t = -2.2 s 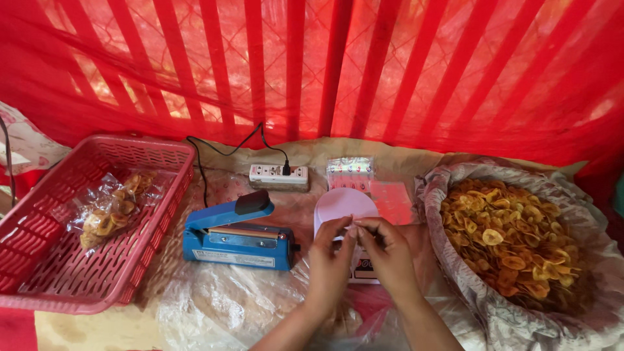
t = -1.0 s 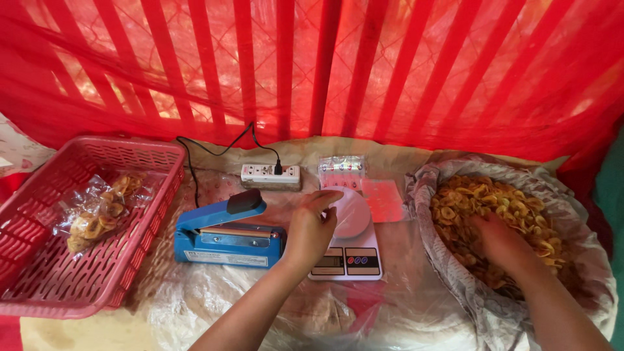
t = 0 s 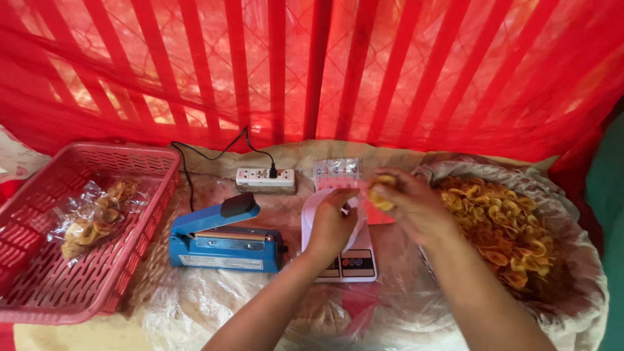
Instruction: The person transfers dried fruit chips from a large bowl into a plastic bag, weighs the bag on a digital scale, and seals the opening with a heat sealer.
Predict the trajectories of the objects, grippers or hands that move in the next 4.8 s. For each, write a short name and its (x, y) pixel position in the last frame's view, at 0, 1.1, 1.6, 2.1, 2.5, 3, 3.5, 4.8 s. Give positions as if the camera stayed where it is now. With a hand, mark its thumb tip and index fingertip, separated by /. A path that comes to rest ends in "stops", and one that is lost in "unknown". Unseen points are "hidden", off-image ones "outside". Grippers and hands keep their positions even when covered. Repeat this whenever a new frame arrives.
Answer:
small clear plastic bag: (352, 219) (352, 218) (353, 216) (353, 215) (350, 208) (349, 211) (349, 210) (339, 213)
handful of yellow dried fruit chips: (382, 192) (356, 207) (354, 205) (353, 199) (351, 195) (342, 193) hidden hidden
left hand: (354, 212)/(358, 191) (348, 210)/(344, 186) (347, 210)/(342, 182) (353, 209)/(346, 182) (348, 206)/(340, 178) (348, 203)/(339, 176) (349, 202)/(346, 178) (335, 212)/(332, 184)
right hand: (383, 189)/(379, 174) (350, 204)/(351, 193) (348, 199)/(352, 185) (355, 199)/(353, 192) (349, 184)/(348, 174) (342, 190)/(344, 183) (363, 195)/(362, 182) (496, 211)/(498, 201)

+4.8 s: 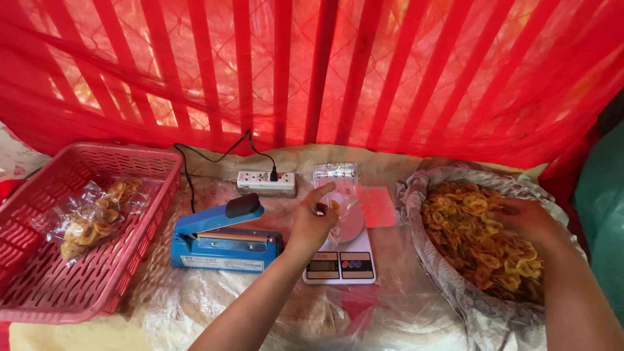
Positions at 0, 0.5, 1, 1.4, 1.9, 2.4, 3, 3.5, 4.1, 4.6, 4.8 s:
small clear plastic bag: (339, 214) (342, 213) (351, 218) (348, 218) (344, 218) (342, 209) (340, 210) (353, 216) (344, 213) (350, 212) (352, 208)
handful of yellow dried fruit chips: hidden (414, 193) (350, 204) (345, 204) hidden hidden hidden hidden hidden hidden hidden
handful of yellow dried fruit chips: hidden hidden hidden hidden hidden hidden (482, 227) (368, 187) (344, 201) hidden hidden
left hand: (335, 213)/(333, 185) (340, 213)/(336, 186) (346, 216)/(344, 186) (343, 215)/(341, 184) (343, 211)/(339, 178) (337, 212)/(337, 180) (343, 218)/(338, 183) (356, 216)/(347, 186) (346, 212)/(346, 179) (345, 214)/(351, 199) (344, 221)/(344, 214)
right hand: (490, 214)/(492, 204) (424, 195)/(420, 187) (348, 203)/(356, 195) (348, 198)/(347, 200) (345, 201)/(360, 216) (456, 213)/(473, 213) (476, 231)/(473, 218) (371, 189)/(373, 178) (354, 195)/(352, 185) (358, 202)/(364, 187) (364, 202)/(363, 193)

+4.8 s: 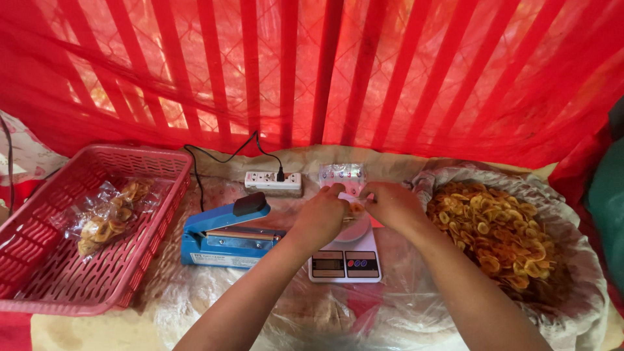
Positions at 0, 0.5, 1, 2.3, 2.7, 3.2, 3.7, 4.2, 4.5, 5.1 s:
small clear plastic bag: (354, 208) (351, 196) (344, 217) (350, 215) (352, 218) (346, 219) (340, 219) (336, 217) (336, 217) (336, 222)
left hand: (346, 221)/(346, 214) (340, 195)/(339, 192) (328, 238)/(343, 231) (342, 210)/(345, 204) (350, 204)/(361, 198) (337, 210)/(350, 194) (337, 205)/(346, 194) (327, 201)/(338, 189) (329, 201)/(340, 189) (327, 232)/(342, 222)
right hand: (366, 202)/(365, 193) (364, 192)/(361, 190) (362, 233)/(367, 226) (450, 247)/(460, 227) (466, 256)/(466, 234) (468, 232)/(469, 225) (343, 205)/(344, 196) (437, 218)/(440, 214) (447, 252)/(454, 236) (450, 248)/(458, 233)

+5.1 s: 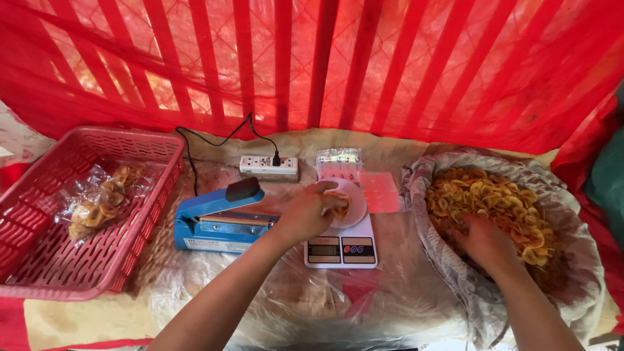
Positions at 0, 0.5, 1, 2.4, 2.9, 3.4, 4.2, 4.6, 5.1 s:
left hand: (329, 214)/(345, 205) (322, 221)/(335, 212) (330, 229)/(338, 216) (318, 221)/(331, 208) (318, 220)/(330, 208) (316, 220)/(328, 210) stops
right hand: (452, 231)/(461, 216) (449, 237)/(456, 228) (465, 218)/(466, 214) (465, 242)/(473, 230) (468, 251)/(466, 238) (477, 229)/(474, 219) (445, 221)/(438, 206) (356, 219)/(344, 199) (412, 210)/(415, 202)

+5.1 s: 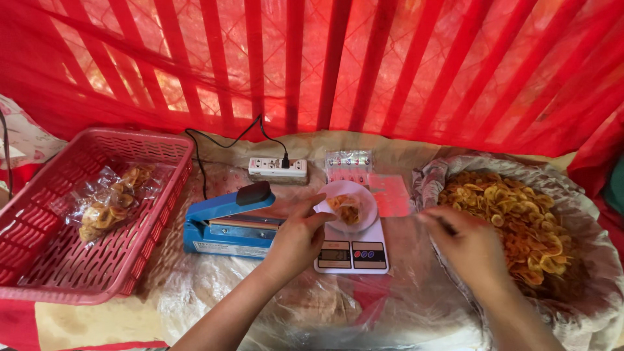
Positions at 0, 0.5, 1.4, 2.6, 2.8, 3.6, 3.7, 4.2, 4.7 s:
small clear plastic bag: (345, 209) (346, 209) (366, 226) (364, 222) (364, 233) (367, 237) (367, 239) (359, 235) (352, 234)
left hand: (321, 228)/(333, 218) (325, 233)/(338, 218) (346, 229)/(343, 224) (349, 209)/(353, 200) (344, 204)/(349, 200) (359, 226)/(363, 222) (348, 224)/(357, 226) (337, 223)/(350, 225) (327, 216)/(339, 217)
right hand: (424, 220)/(427, 211) (428, 235)/(421, 214) (393, 228)/(398, 221) (382, 210)/(379, 207) (384, 216)/(381, 213) (388, 221)/(382, 217) (390, 221)/(382, 218) (383, 226)/(378, 214) (378, 237)/(375, 223)

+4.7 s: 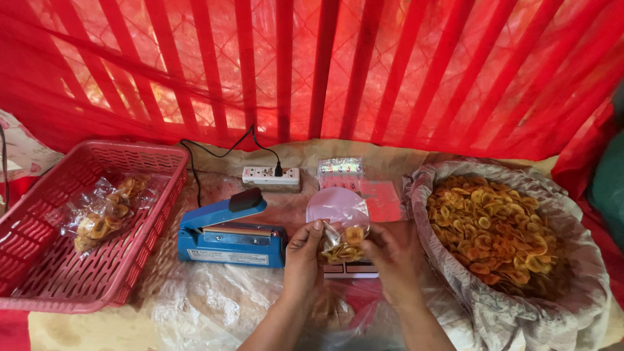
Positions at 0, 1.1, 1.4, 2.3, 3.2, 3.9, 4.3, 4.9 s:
small clear plastic bag: (342, 240) (348, 246) (350, 248) (359, 246) (351, 246) (341, 241) (344, 248) (347, 252)
left hand: (316, 223)/(328, 223) (333, 231)/(343, 226) (338, 228)/(346, 225) (342, 244)/(340, 230) (330, 231)/(333, 232) (318, 224)/(327, 225) (319, 230)/(327, 231) (339, 240)/(345, 238)
right hand: (368, 242)/(365, 228) (370, 243)/(368, 234) (371, 241)/(369, 233) (384, 232)/(373, 229) (384, 232)/(376, 226) (367, 250)/(365, 235) (370, 254)/(371, 244) (370, 248)/(365, 240)

